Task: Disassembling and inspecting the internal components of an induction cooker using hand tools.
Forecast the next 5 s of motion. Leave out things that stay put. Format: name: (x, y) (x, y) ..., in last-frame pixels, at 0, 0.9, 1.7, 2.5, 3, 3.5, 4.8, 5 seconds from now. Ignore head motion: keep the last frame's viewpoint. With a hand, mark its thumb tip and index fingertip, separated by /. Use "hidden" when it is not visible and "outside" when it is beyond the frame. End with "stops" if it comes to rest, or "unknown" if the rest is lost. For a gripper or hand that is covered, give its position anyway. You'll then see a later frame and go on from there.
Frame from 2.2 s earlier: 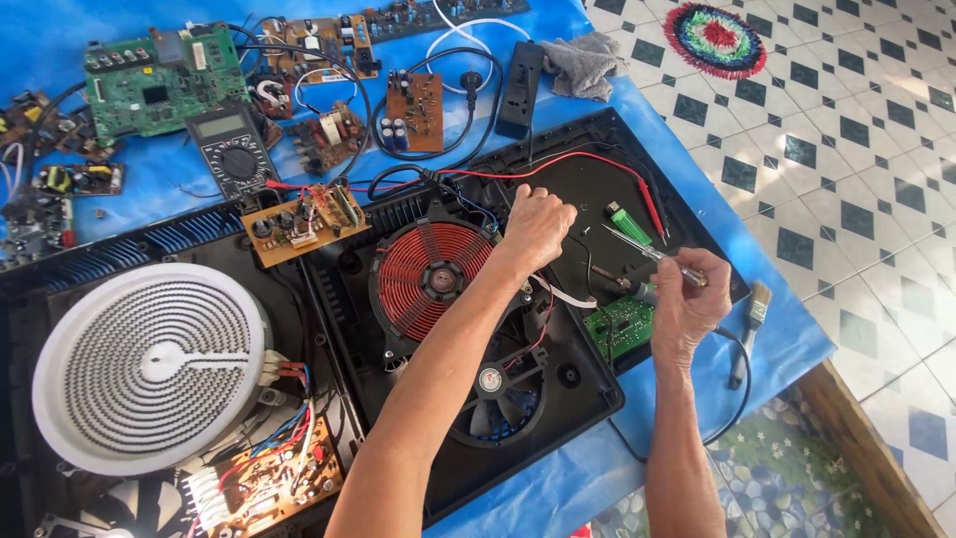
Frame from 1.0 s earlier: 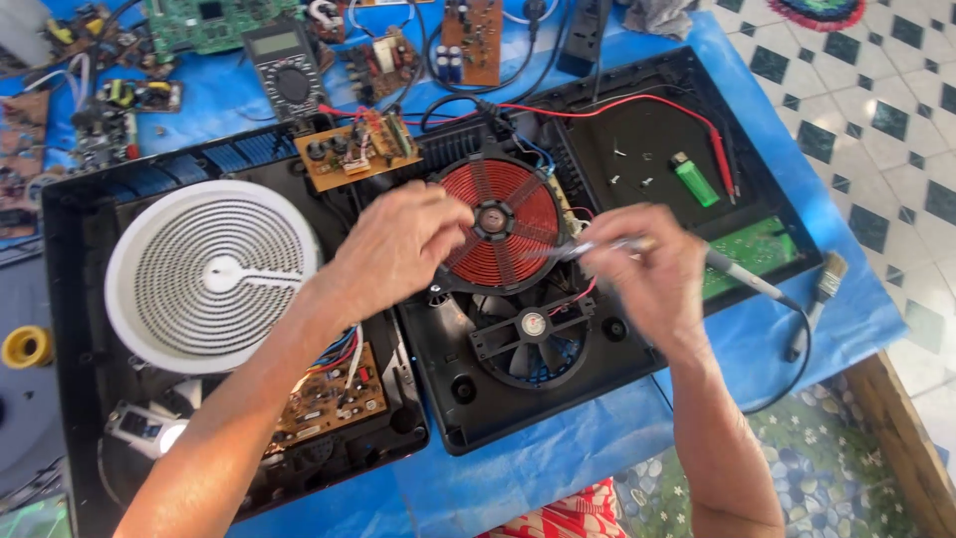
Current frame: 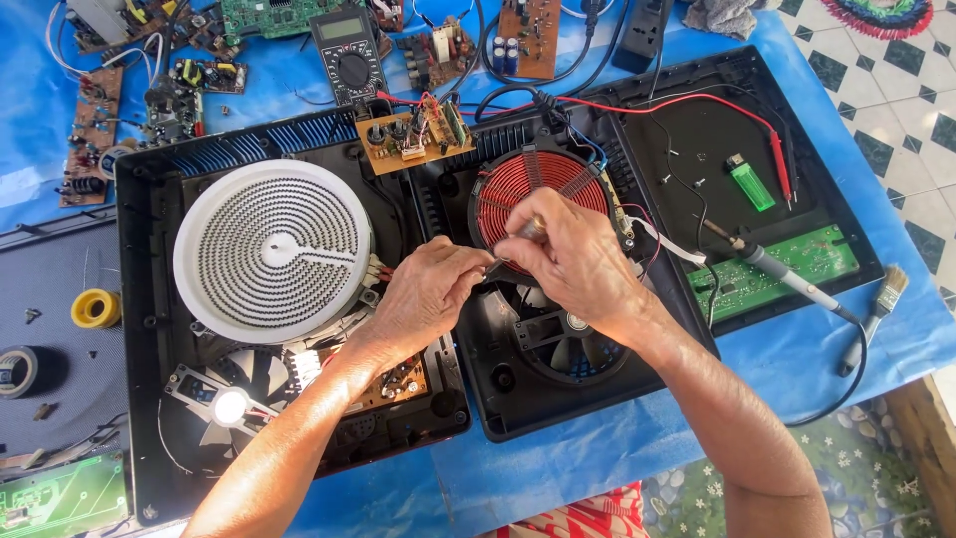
slim screwdriver with clear handle and brass cap: (520, 242) hidden (492, 244) (491, 251) (489, 243) hidden hidden hidden
left hand: (480, 273)/(494, 263) (493, 268)/(479, 276) (476, 271)/(490, 281) (483, 263)/(479, 268) (491, 271)/(478, 274) (489, 271)/(471, 276) (478, 274)/(468, 283) (479, 274)/(462, 287)
right hand: (499, 244)/(513, 230) (485, 203)/(464, 215) (467, 257)/(502, 227) (465, 253)/(471, 222) (476, 242)/(466, 221) (468, 242)/(460, 218) (469, 259)/(461, 242) (470, 262)/(450, 250)

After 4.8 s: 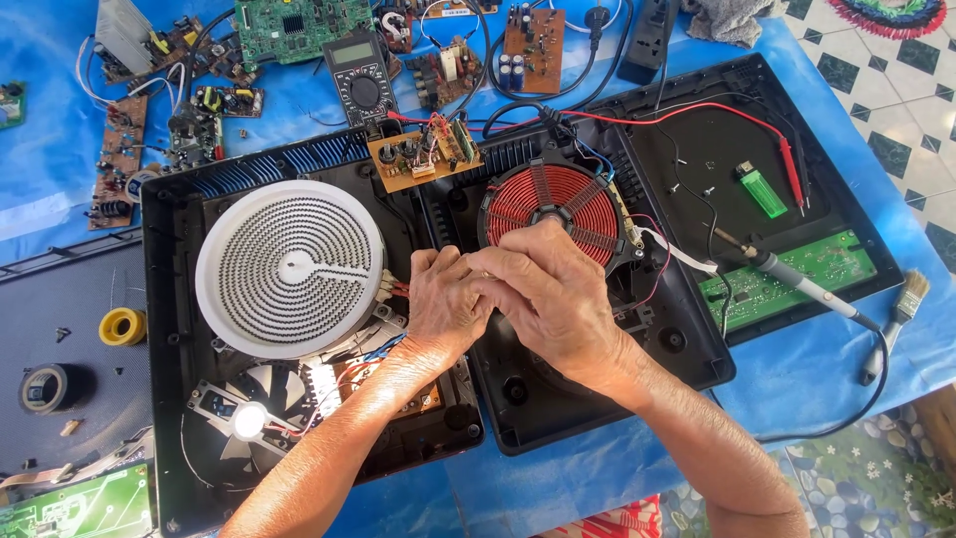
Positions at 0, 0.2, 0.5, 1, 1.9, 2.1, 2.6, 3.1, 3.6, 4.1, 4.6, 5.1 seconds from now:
slim screwdriver with clear handle and brass cap: hidden hidden hidden hidden hidden hidden hidden (632, 295) (574, 305) (602, 326) (807, 223) (768, 201)
left hand: (490, 287)/(480, 296) (491, 287)/(475, 300) (488, 289)/(474, 297) (481, 288)/(471, 300) (483, 289)/(476, 296) (489, 295)/(483, 303) (481, 281)/(486, 285) (512, 280)/(489, 291) (524, 276)/(526, 305) (550, 313)/(543, 333) (530, 314)/(522, 302) (528, 315)/(518, 309)
right hand: (481, 275)/(473, 258) (482, 279)/(462, 267) (475, 278)/(467, 261) (471, 285)/(462, 255) (475, 286)/(442, 272) (474, 276)/(460, 251) (532, 287)/(506, 286) (555, 280)/(543, 273) (536, 298)/(532, 281) (552, 309)/(563, 313) (741, 198)/(737, 196) (707, 180)/(703, 177)

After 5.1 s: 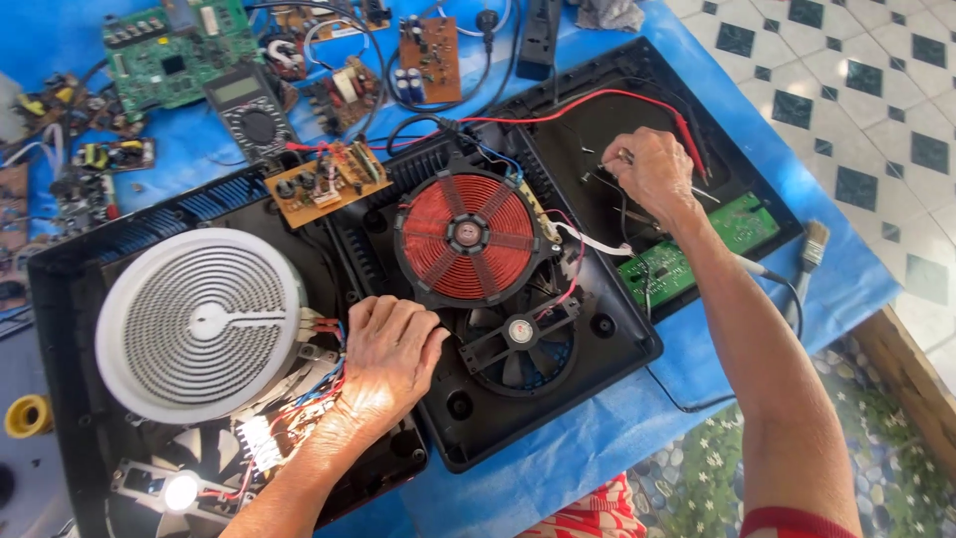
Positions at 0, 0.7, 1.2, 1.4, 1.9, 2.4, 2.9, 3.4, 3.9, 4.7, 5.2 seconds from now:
slim screwdriver with clear handle and brass cap: (669, 178) (658, 121) (679, 200) (700, 207) (782, 152) (742, 146) (753, 168) (503, 273) (576, 212) (594, 226) (600, 225)
black soldering iron power cord: (621, 202) (621, 202) (626, 202) (637, 187) (750, 180) (718, 175) (697, 188) (702, 208) stops
left hand: (447, 331)/(437, 326) (434, 327)/(432, 329) (443, 328)/(435, 329) (442, 332)/(436, 328) (440, 332)/(436, 334) (439, 330)/(434, 335) (428, 324)/(422, 335) (402, 315)/(407, 308) (414, 320)/(415, 307) (429, 326)/(427, 311) (429, 325)/(425, 313)
right hand: (612, 165)/(608, 164) (652, 129)/(637, 125) (621, 191)/(625, 192) (639, 184)/(642, 185) (743, 161)/(750, 152) (721, 161)/(720, 156) (698, 165)/(695, 148) (498, 276)/(493, 259) (569, 198)/(578, 202) (585, 200)/(596, 214) (594, 196)/(609, 208)

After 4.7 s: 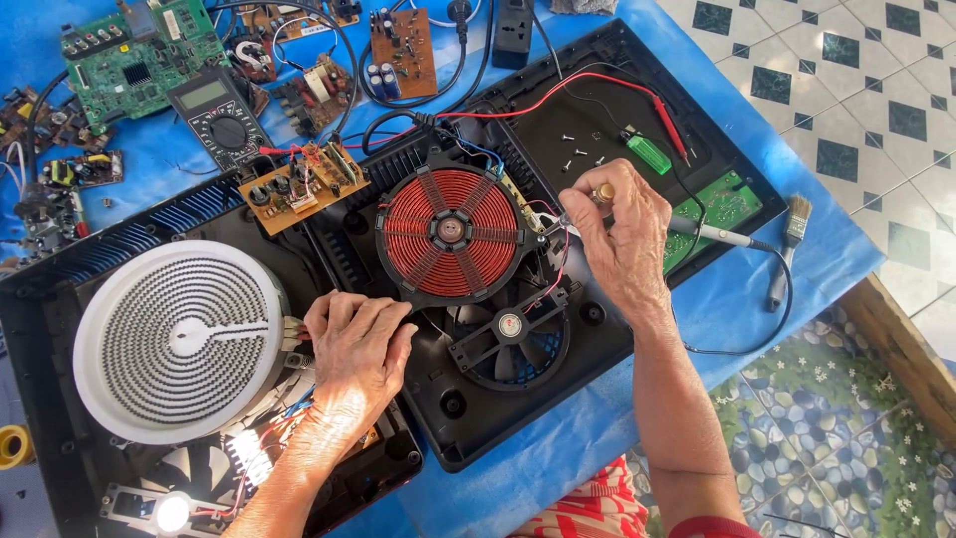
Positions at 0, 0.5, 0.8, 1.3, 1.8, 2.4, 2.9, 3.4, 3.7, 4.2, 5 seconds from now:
slim screwdriver with clear handle and brass cap: (575, 214) (581, 212) (560, 215) (561, 218) (573, 195) (574, 197) (560, 195) (554, 209) (554, 207) (560, 212) (554, 217)
left hand: (416, 325)/(413, 311) (415, 324)/(411, 312) (415, 325)/(412, 312) (489, 283)/(491, 254) (565, 217)/(555, 224) (566, 223)/(546, 229) (553, 224)/(533, 237) (559, 241)/(538, 239) stops
right hand: (564, 187)/(576, 201) (573, 183)/(589, 194) (534, 212)/(528, 214) (563, 184)/(544, 167) (566, 166)/(570, 147) (551, 177)/(555, 151) (537, 194)/(539, 164) (555, 193)/(551, 167) (551, 184)/(556, 167) (557, 181)/(575, 171) (553, 206)/(537, 185)

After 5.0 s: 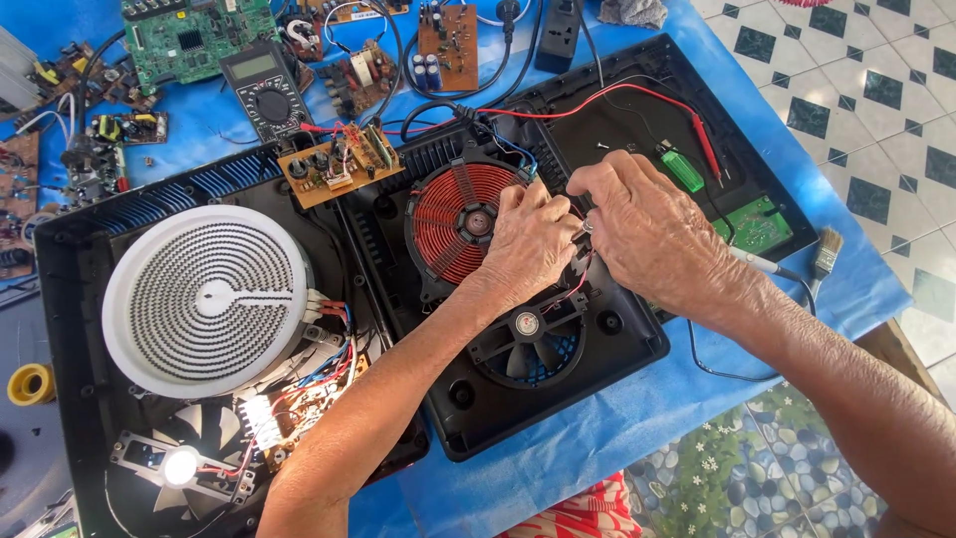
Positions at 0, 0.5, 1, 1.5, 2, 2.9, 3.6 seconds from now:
slim screwdriver with clear handle and brass cap: (586, 221) (627, 213) (680, 202) (705, 209) (616, 240) (744, 185) (697, 173)
left hand: (580, 243)/(564, 240) (583, 239)/(566, 242) (557, 222)/(564, 232) (580, 201)/(573, 211) (575, 220)/(584, 255) (441, 375)/(441, 370) (411, 352)/(409, 344)
right hand: (586, 210)/(573, 188) (586, 215)/(588, 179) (680, 182)/(686, 182) (693, 209)/(693, 203) (585, 237)/(592, 236) (695, 181)/(701, 193) (645, 181)/(655, 182)

